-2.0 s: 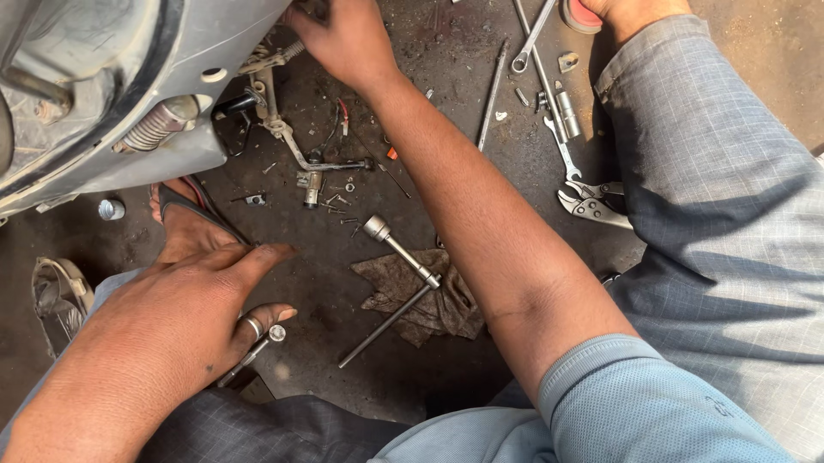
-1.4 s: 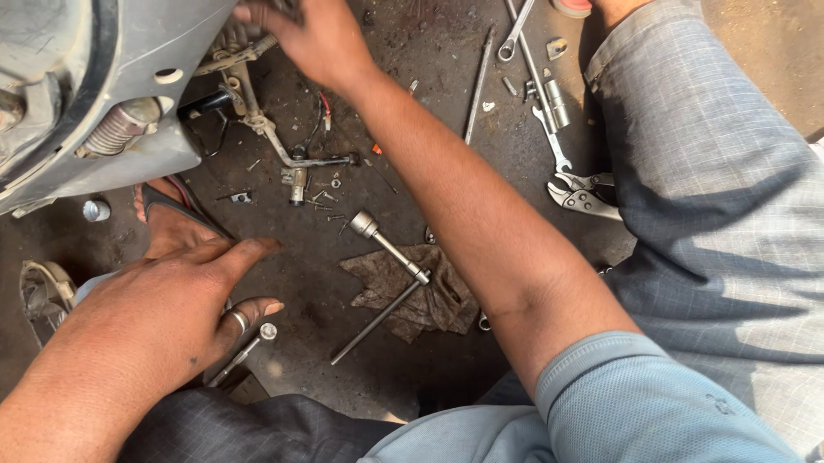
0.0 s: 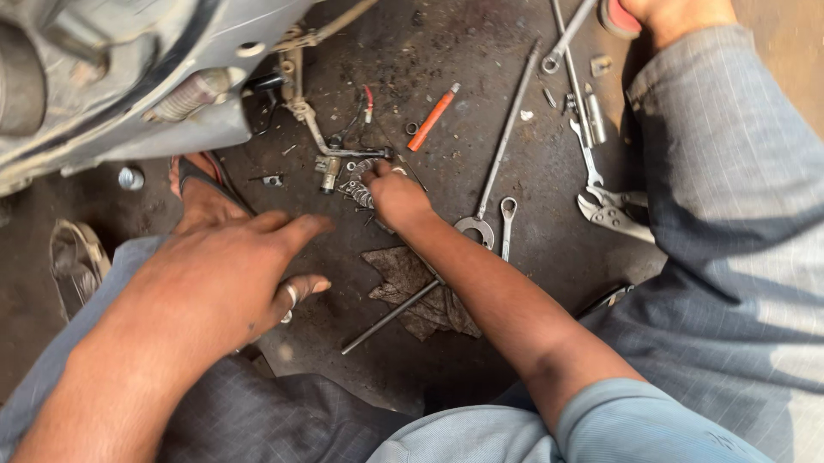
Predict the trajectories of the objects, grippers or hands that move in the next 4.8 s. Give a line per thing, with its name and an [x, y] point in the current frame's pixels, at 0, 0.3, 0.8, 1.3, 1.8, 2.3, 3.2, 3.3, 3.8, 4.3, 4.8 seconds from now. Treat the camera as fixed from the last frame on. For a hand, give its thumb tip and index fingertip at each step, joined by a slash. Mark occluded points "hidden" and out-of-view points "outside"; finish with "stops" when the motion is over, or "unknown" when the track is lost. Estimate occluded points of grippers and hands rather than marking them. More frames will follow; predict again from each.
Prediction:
round variator pulley housing: hidden hidden hidden hidden outside [357, 114] [559, 382] [568, 383] [562, 349] [552, 383] [587, 403]
notched metal ramp plate: hidden hidden hidden hidden hidden hidden [565, 370] [582, 372] [573, 343] [592, 388] [756, 146]
left hand: [315, 291]/[315, 223] [316, 312]/[310, 251] [286, 321]/[286, 261] [276, 324]/[282, 262] [256, 324]/[277, 262] [302, 277]/[297, 220] outside/[554, 353] outside/[562, 334] [546, 402]/[550, 290] [554, 433]/[555, 315] outside/[569, 360]
right hand: [380, 194]/[370, 177] [339, 37]/outside outside outside [275, 6]/outside [379, 105]/[362, 84] [585, 429]/outside [595, 427]/outside outside outside [747, 249]/[804, 146]

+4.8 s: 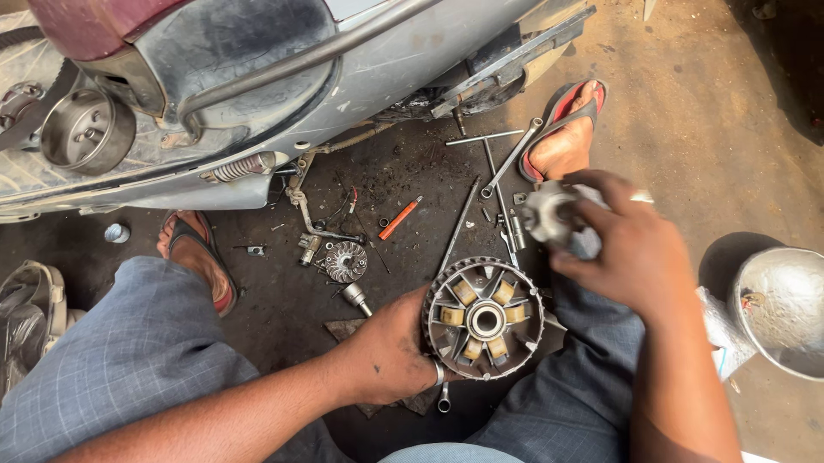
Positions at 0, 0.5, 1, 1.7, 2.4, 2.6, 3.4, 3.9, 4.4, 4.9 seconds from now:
round variator pulley housing: [484, 319] [451, 299] [459, 221] [426, 236] [419, 259] [421, 246] [425, 278] [427, 334] [437, 404] [428, 375]
notched metal ramp plate: [554, 216] [549, 209] hidden hidden hidden hidden hidden [487, 278] [487, 336] [472, 300]
left hand: [479, 376]/[476, 305] [448, 361]/[451, 289] [454, 307]/[443, 229] [434, 284]/[416, 217] [392, 219]/[393, 192] [392, 220]/[399, 198] [364, 218]/[404, 268] [428, 271]/[442, 291] [450, 324]/[461, 352] [430, 294]/[455, 332]
right hand: [559, 264]/[571, 217] [557, 251]/[561, 211] [606, 262]/[609, 228] [505, 208]/[513, 189] [558, 154]/[565, 144] [556, 164]/[561, 155] [486, 271]/[486, 281] [509, 304]/[495, 278] [568, 287]/[556, 271] [529, 295]/[517, 270]

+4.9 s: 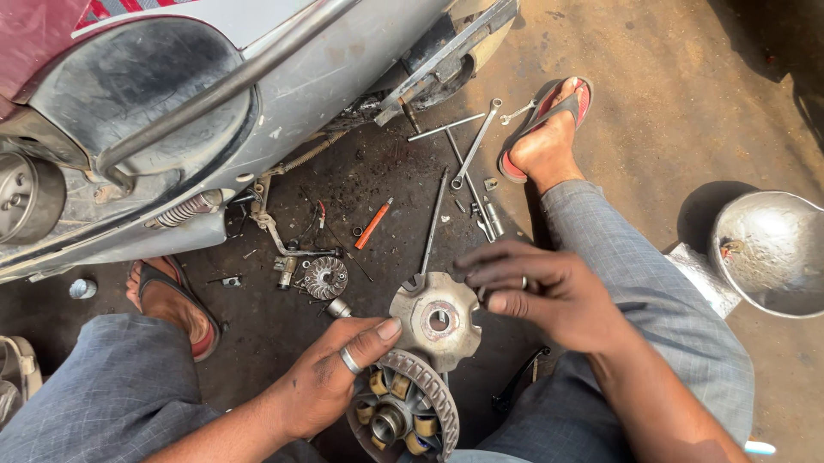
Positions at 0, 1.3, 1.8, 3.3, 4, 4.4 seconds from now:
round variator pulley housing: [400, 412] [402, 417] [399, 452] [425, 414] [409, 378] [380, 342]
notched metal ramp plate: [436, 320] [441, 325] [472, 386] [475, 265] [458, 278] hidden
left hand: [389, 325]/[426, 355] [393, 328]/[430, 365] [422, 365]/[441, 407] [406, 308]/[456, 372] [353, 281]/[410, 319] [317, 276]/[379, 299]
right hand: [498, 303]/[482, 278] [494, 319]/[492, 292] [529, 433]/[453, 316] [485, 310]/[477, 266] [469, 292]/[460, 274] [442, 328]/[435, 303]

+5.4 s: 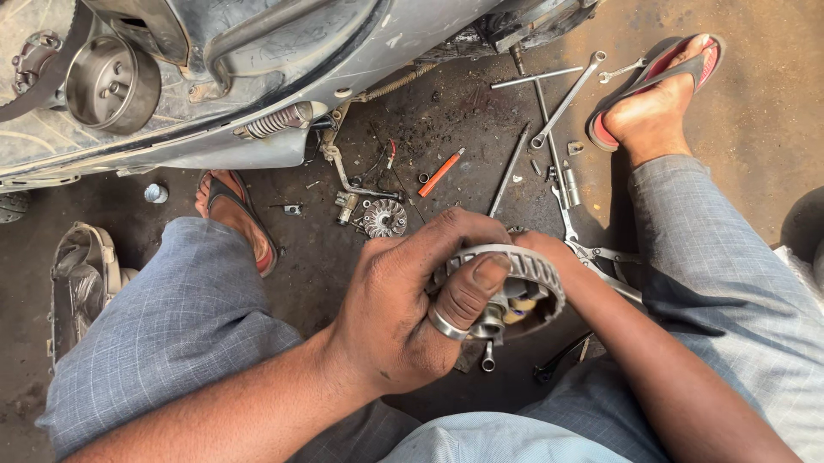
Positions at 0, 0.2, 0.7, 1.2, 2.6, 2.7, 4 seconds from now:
round variator pulley housing: [505, 296] [505, 292] [510, 368] [526, 385] [513, 366] [511, 366] [508, 339]
yellow roller weight: hidden hidden [516, 332] [559, 347] [533, 341] [532, 340] [590, 274]
left hand: [500, 268]/[506, 250] [496, 261]/[503, 242] [500, 249]/[528, 308] [514, 251]/[547, 320] [535, 287]/[516, 328] [535, 285]/[512, 333] [503, 246]/[517, 297]
right hand: [503, 273]/[506, 256] [517, 256]/[524, 219] [590, 440]/[524, 307] [691, 317]/[541, 336] [555, 356]/[537, 329] [559, 354]/[541, 328] [589, 296]/[605, 249]

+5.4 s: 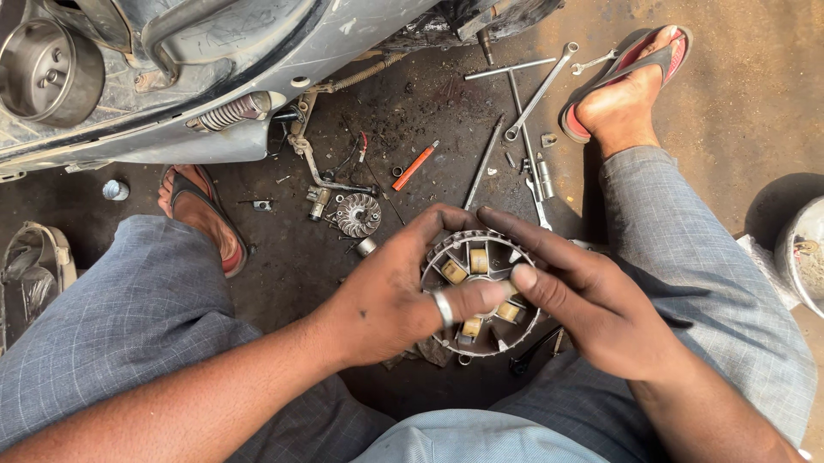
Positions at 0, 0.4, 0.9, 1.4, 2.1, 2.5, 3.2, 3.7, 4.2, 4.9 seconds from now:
round variator pulley housing: [480, 291] [476, 289] [470, 278] [472, 279] [492, 280] [475, 257] [476, 320] [511, 324] [489, 317] [488, 269]
yellow roller weight: [507, 287] [505, 282] [500, 265] hidden hidden hidden hidden hidden hidden hidden
left hand: [490, 284]/[485, 246] [489, 296]/[477, 239] [443, 223]/[467, 224] [436, 223]/[463, 232] [443, 224]/[478, 222] [432, 207]/[458, 203] [430, 214]/[490, 246] [455, 265]/[499, 246] [439, 223]/[475, 212] [444, 195]/[463, 193]
right hand: [516, 283]/[489, 221] [532, 235]/[474, 221] [506, 300]/[504, 214] [476, 310]/[493, 264] [498, 311]/[513, 256] outside [675, 15]/[627, 13] [641, 215]/[670, 78] [534, 397]/[510, 234] [453, 339]/[586, 246]

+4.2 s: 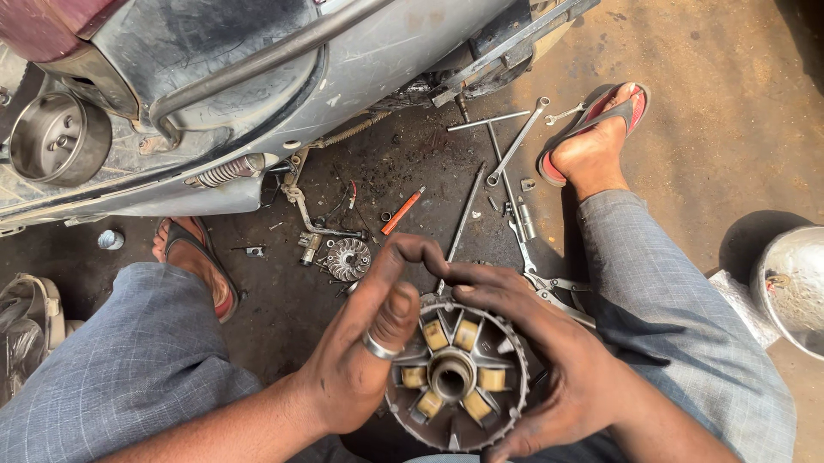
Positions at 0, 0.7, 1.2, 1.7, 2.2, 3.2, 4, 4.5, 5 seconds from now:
round variator pulley housing: [453, 376] [452, 327] [452, 316] [450, 323] [450, 326] [445, 337] [448, 349] [465, 399] [473, 387]
left hand: [395, 288]/[440, 270] [409, 255]/[430, 250] [416, 259]/[440, 250] [414, 253]/[439, 239] [412, 257]/[437, 236] [395, 247]/[435, 228] [385, 245]/[454, 243] [461, 336]/[480, 277] [479, 348]/[496, 285]
right hand: [504, 457]/[473, 291] [422, 397]/[534, 308] [457, 401]/[556, 273] [454, 404]/[549, 286] [438, 404]/[544, 292] [410, 411]/[536, 308] [408, 436]/[533, 317] [474, 427]/[462, 385] [493, 392]/[509, 407]

